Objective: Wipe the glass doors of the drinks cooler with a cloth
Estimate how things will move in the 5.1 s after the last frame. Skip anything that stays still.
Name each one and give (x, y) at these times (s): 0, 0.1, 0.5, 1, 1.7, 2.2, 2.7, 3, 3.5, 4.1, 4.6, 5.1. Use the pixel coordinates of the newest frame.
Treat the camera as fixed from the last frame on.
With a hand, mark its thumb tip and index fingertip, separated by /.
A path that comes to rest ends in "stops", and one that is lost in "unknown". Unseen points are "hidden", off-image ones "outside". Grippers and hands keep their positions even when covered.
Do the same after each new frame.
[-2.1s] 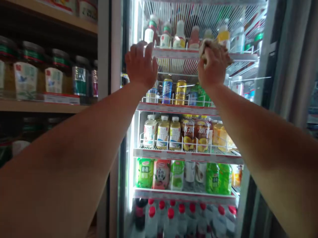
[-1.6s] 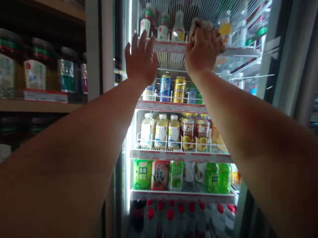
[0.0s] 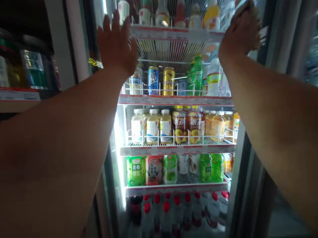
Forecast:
crumpled beige cloth: (247, 23) (231, 21) (181, 12) (165, 21) (212, 24) (242, 34) (235, 48) (208, 61) (195, 65) (188, 62) (196, 69) (174, 78)
left hand: (134, 38)/(128, 17) (135, 39)/(129, 18) (135, 42)/(128, 18) (135, 42)/(129, 18) (131, 49)/(127, 19) (129, 51)/(127, 29) (127, 64)/(124, 41) (129, 66)/(125, 46) (133, 74)/(130, 57) (138, 83)/(130, 60) (135, 83)/(129, 64) (129, 85)/(118, 64)
right hand: (207, 24)/(201, 25) (197, 30)/(193, 30) (168, 28)/(165, 14) (156, 38)/(151, 36) (197, 28)/(196, 25) (231, 33)/(233, 25) (223, 57)/(219, 46) (201, 75)/(195, 67) (189, 79)/(182, 69) (175, 73)/(169, 59) (178, 79)/(172, 64) (165, 94)/(156, 82)

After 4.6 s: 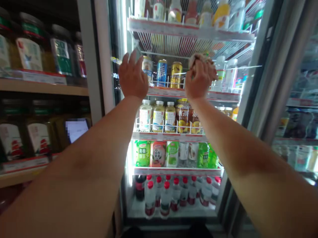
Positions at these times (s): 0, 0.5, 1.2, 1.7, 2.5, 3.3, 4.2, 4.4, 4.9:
crumpled beige cloth: (202, 65) (183, 72) (176, 85) (183, 84) (186, 97) (196, 94) (229, 95) (242, 97) (250, 103)
left hand: (149, 74)/(145, 57) (145, 76)/(136, 56) (146, 83)/(143, 68) (146, 85)/(142, 70) (147, 85)/(142, 71) (149, 98)/(146, 82) (150, 100)/(147, 84) stops
right hand: (186, 73)/(182, 59) (174, 86)/(167, 75) (171, 97)/(164, 86) (174, 96)/(169, 85) (184, 109)/(175, 104) (191, 107)/(183, 98) (219, 103)/(216, 93) (230, 101)/(234, 91) (241, 106)/(250, 98)

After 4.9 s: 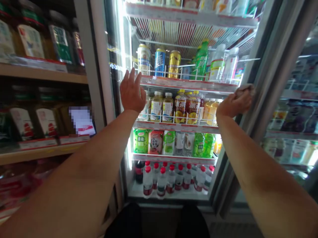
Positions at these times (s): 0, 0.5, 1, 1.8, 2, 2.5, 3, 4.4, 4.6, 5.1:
crumpled beige cloth: (245, 94) (249, 72) (246, 95) (210, 113) (225, 109) (205, 97) (195, 103) (168, 107) (165, 112) (157, 125)
left hand: (145, 87)/(141, 73) (144, 90)/(143, 73) (144, 89)/(141, 74) (145, 88)/(141, 74) (145, 88)/(142, 74) (145, 88)/(141, 74) (145, 97)/(143, 82) (142, 108)/(142, 94) stops
right hand: (236, 96)/(245, 89) (238, 74)/(244, 67) (232, 99)/(239, 90) (203, 123)/(201, 118) (214, 115)/(217, 106) (196, 104)/(198, 94) (187, 109)/(186, 101) (163, 120)/(159, 113) (159, 123)/(154, 116) (156, 136)/(148, 132)

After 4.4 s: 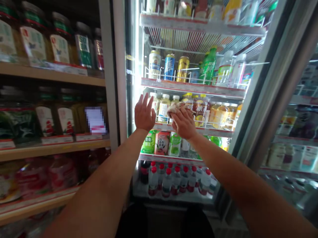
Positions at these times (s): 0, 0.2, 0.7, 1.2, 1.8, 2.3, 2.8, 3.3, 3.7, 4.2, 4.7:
crumpled beige cloth: (178, 110) (175, 114) (166, 126) (183, 123) (207, 116) (211, 118) (212, 119) (221, 120) (219, 118) (201, 125) (180, 129)
right hand: (173, 122)/(169, 115) (169, 124)/(164, 117) (165, 137)/(158, 132) (181, 132)/(175, 127) (200, 124)/(198, 118) (202, 126)/(201, 119) (204, 127)/(203, 121) (210, 127)/(213, 119) (209, 126)/(210, 117) (194, 133)/(192, 126) (177, 137)/(172, 130)

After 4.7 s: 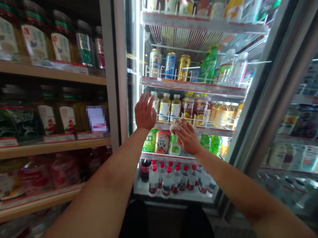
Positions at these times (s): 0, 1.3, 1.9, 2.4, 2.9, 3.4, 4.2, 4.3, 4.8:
crumpled beige cloth: (180, 128) (174, 122) (185, 120) (191, 117) (198, 106) (211, 100) (235, 108) (235, 116) (229, 126)
right hand: (178, 136)/(172, 129) (173, 131)/(166, 124) (181, 130)/(177, 123) (186, 126)/(183, 120) (192, 115)/(190, 107) (201, 109)/(201, 100) (222, 115)/(225, 106) (223, 121)/(225, 112) (218, 132)/(218, 125)

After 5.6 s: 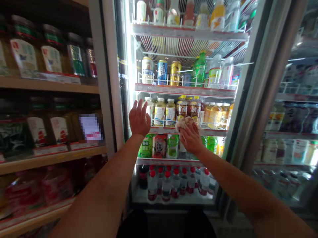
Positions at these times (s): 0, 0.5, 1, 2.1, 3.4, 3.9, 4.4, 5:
crumpled beige cloth: (186, 126) (170, 124) (163, 117) (158, 130) (155, 137) (173, 138) (194, 143) (207, 153)
left hand: (148, 114)/(147, 102) (148, 114)/(147, 102) (158, 135)/(163, 124) (159, 136)/(164, 127) (158, 144)/(163, 135) (175, 144)/(180, 136) (195, 150)/(200, 149) (208, 159)/(210, 157)
right hand: (181, 134)/(177, 127) (167, 134)/(162, 127) (156, 128)/(152, 117) (197, 113)/(196, 100) (200, 114)/(196, 102) stops

